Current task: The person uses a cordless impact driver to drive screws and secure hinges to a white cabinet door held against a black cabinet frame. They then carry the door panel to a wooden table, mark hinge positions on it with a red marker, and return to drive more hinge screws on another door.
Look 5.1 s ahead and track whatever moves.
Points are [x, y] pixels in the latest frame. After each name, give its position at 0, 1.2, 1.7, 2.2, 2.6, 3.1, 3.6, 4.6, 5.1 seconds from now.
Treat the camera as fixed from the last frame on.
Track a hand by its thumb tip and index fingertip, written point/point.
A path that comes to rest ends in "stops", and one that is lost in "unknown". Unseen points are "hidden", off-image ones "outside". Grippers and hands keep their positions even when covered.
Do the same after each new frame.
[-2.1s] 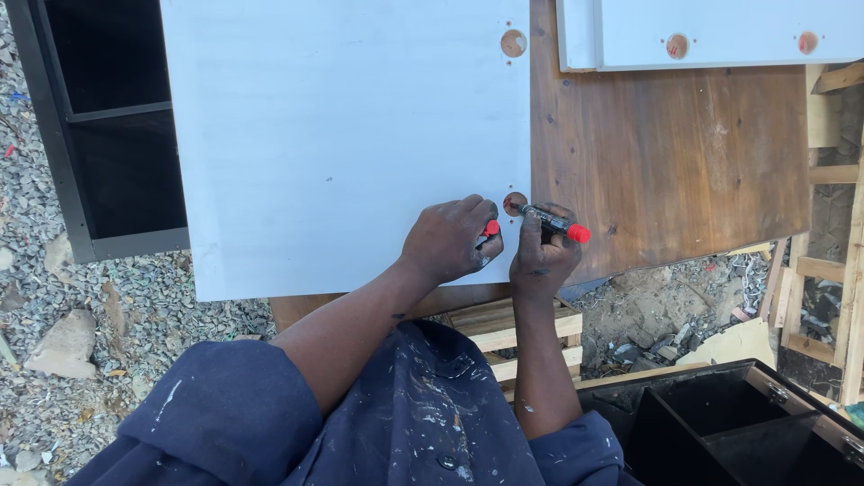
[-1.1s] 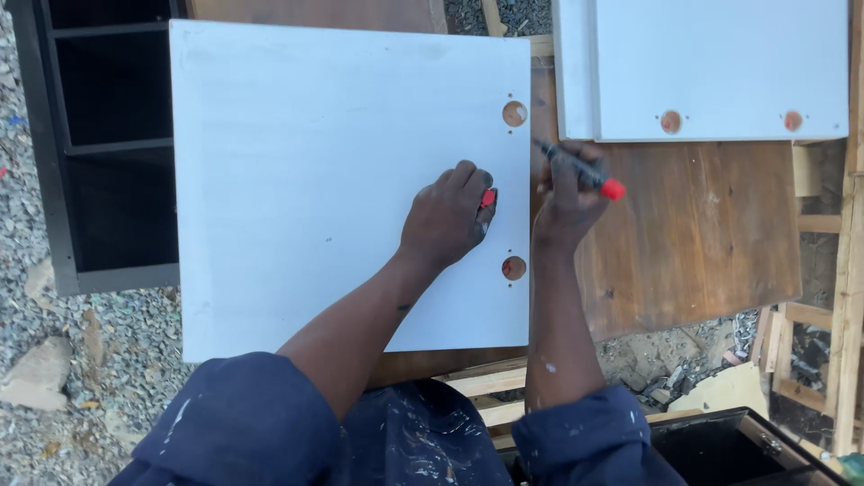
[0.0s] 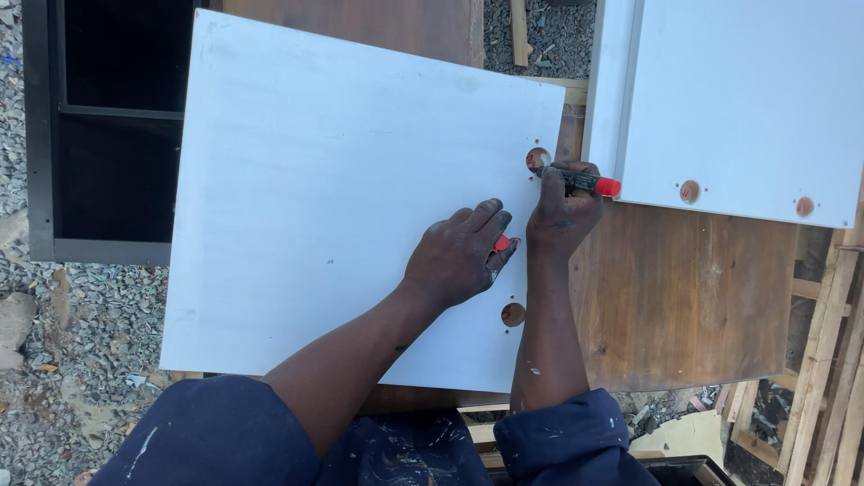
white door panel with two hinge holes: [358, 216] [345, 255] [345, 255] [349, 229] [361, 227] [485, 230] [635, 192] [646, 167] [646, 167]
black marker with red end: [578, 180] [487, 367] [454, 394] [521, 309] [539, 312] [658, 378] [802, 332] [594, 342] [594, 342]
red marker cap: [501, 244] [435, 295] [460, 336] [530, 280] [553, 286] [673, 357] [813, 316] [621, 320] [621, 320]
left hand: [514, 246]/[505, 218] [453, 303]/[463, 306] [468, 331]/[476, 352] [299, 188]/[225, 143] [243, 154]/[203, 160] [411, 143]/[375, 140] [657, 104]/[604, 72] [482, 378]/[477, 335] outside
right hand: [555, 173]/[558, 172] [474, 383]/[497, 380] [462, 397]/[428, 409] [495, 313]/[504, 322] [516, 317]/[511, 323] [648, 372]/[630, 374] [800, 317]/[785, 319] [521, 410]/[527, 417] outside

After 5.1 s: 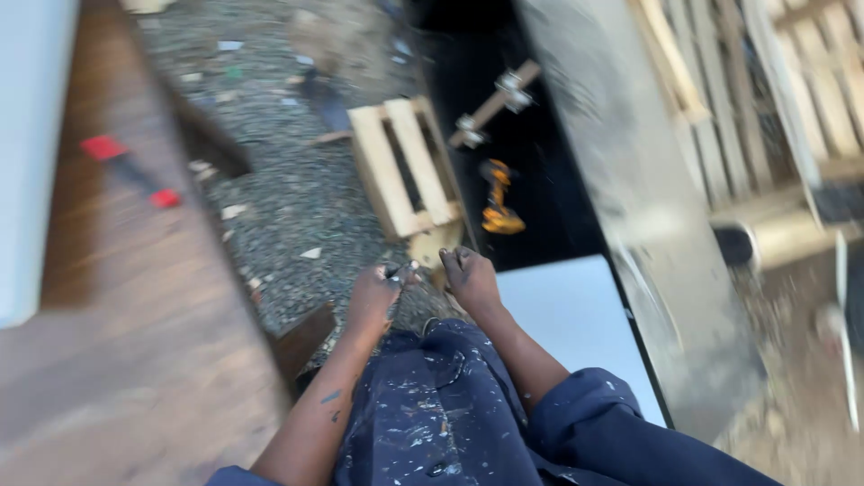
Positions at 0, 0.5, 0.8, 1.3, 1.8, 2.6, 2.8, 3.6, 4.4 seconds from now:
white hinged cabinet door: [574, 331] [574, 331] [589, 357] [580, 359] [576, 354] [562, 370] [545, 372] [536, 460] [530, 475]
left hand: [407, 272]/[402, 270] [568, 300]/[563, 273] [602, 293]/[599, 261] [599, 284]/[593, 254] [580, 290]/[580, 264] [565, 295]/[552, 293] [538, 315]/[525, 312] outside [531, 419]/[520, 415]
right hand: [446, 252]/[454, 273] [595, 313]/[610, 295] [614, 319]/[633, 292] [602, 327]/[625, 293] [609, 276]/[630, 271] [578, 352]/[580, 371] [576, 381]/[578, 409] [559, 475]/[557, 465] [568, 484]/outside

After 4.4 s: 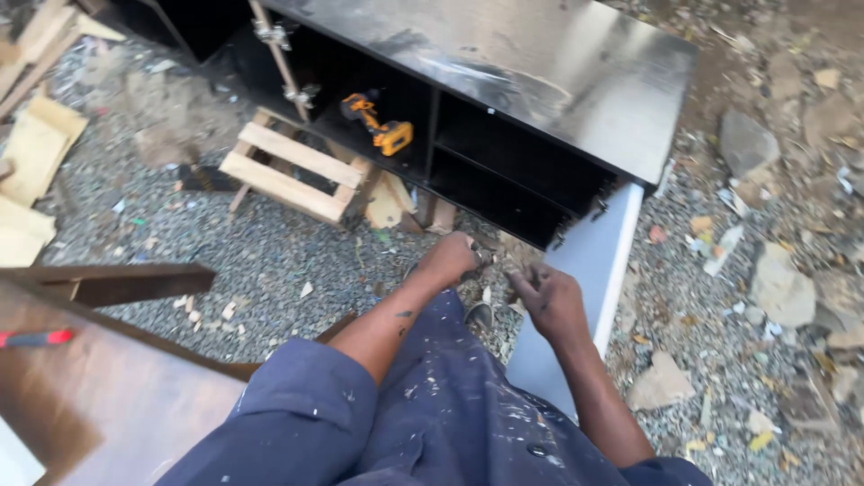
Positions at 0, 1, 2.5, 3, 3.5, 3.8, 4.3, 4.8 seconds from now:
orange cordless driver: [374, 123] [374, 123] [369, 141] [419, 167] [474, 215] [491, 205] [519, 199] [525, 196]
left hand: [476, 255]/[472, 261] [365, 140]/[371, 145] [371, 152]/[372, 149] [418, 188]/[422, 184] [484, 202]/[488, 210] [566, 192]/[572, 194] [574, 194]/[574, 201] [564, 194]/[567, 195]
right hand: [514, 275]/[521, 286] [401, 154]/[402, 161] [393, 122]/[403, 114] [393, 162]/[424, 158] [455, 204]/[488, 210] [474, 203]/[489, 211] [505, 195]/[524, 204] [512, 194]/[534, 205]

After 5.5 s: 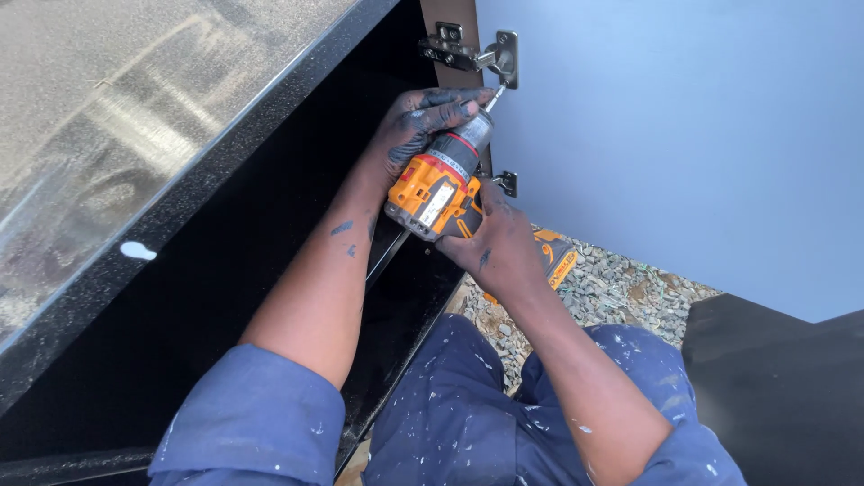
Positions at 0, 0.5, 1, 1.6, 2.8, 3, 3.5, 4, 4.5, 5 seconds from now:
orange cordless driver: [450, 200] [448, 198] [447, 202] [451, 202] [447, 196] [447, 202] [463, 221] [458, 249] [456, 208] [453, 175]
left hand: [474, 110]/[493, 95] [476, 112]/[490, 93] [469, 114]/[494, 90] [473, 115]/[498, 88] [467, 106]/[490, 95] [476, 101]/[491, 101] [517, 85]/[510, 103] [457, 92]/[453, 102] [454, 106]/[460, 114] [446, 103]/[463, 98]
right hand: [445, 239]/[461, 197] [427, 232]/[471, 181] [442, 239]/[456, 204] [446, 239]/[461, 205] [429, 232]/[446, 202] [430, 236]/[450, 202] [448, 246]/[478, 178] [456, 283]/[473, 203] [444, 247]/[481, 165] [424, 217]/[471, 143]

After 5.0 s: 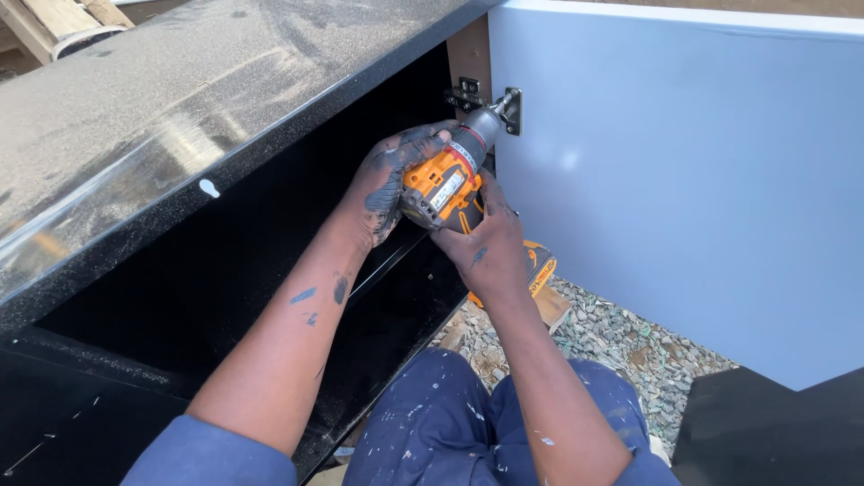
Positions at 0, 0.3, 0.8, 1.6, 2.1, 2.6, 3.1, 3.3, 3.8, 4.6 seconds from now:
orange cordless driver: [454, 192] [446, 183] [442, 178] [466, 232] [488, 251] [479, 289] [481, 294] [480, 295] [480, 287] [477, 284]
left hand: [453, 130]/[469, 131] [428, 116]/[455, 118] [394, 139]/[436, 138] [503, 114]/[501, 110] [454, 128]/[446, 122] [480, 270]/[459, 262] [484, 272]/[472, 265] [479, 272]/[470, 267] [477, 260]/[467, 255] [471, 259]/[461, 255]
right hand: [424, 222]/[474, 171] [414, 213]/[454, 177] [414, 204]/[443, 198] [439, 245]/[488, 198] [463, 268]/[499, 223] [474, 318]/[495, 271] [464, 326]/[494, 302] [464, 327]/[493, 303] [469, 315]/[497, 303] [461, 310]/[492, 299]

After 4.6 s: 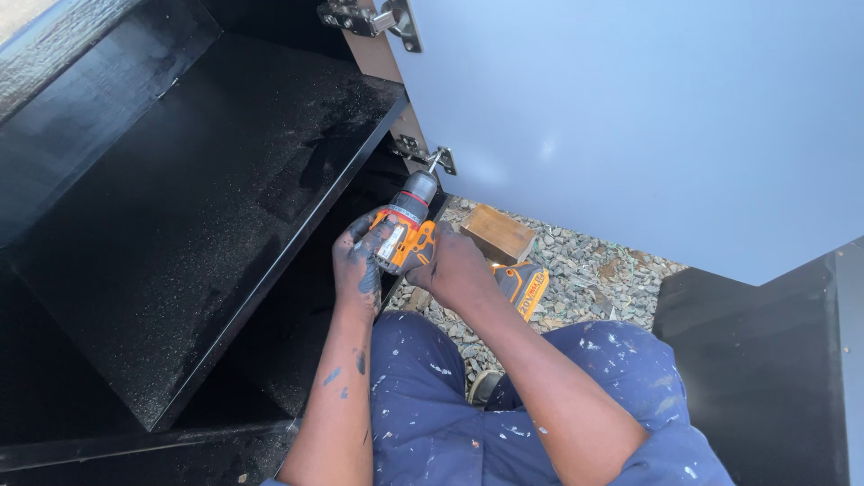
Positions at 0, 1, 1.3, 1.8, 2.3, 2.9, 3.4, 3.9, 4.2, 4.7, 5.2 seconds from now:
orange cordless driver: [412, 240] [401, 237] [402, 241] [407, 248] [410, 254] [409, 258] [419, 254] [420, 253] [418, 258] [422, 257] [407, 288]
left hand: [396, 216]/[387, 212] [398, 209]/[389, 205] [396, 213]/[389, 209] [416, 188]/[408, 180] [433, 164]/[431, 163] [429, 197]/[426, 206] [442, 196]/[439, 204] [438, 184]/[434, 198] [442, 180]/[439, 191] [449, 184]/[447, 182] [402, 204]/[396, 193]
right hand: [400, 272]/[435, 251] [394, 273]/[418, 255] [392, 276]/[422, 254] [403, 278]/[428, 231] [408, 283]/[427, 242] [415, 291]/[437, 265] [423, 282]/[446, 261] [413, 282]/[441, 257] [415, 282]/[442, 258] [426, 280]/[445, 262] [419, 312]/[432, 286]

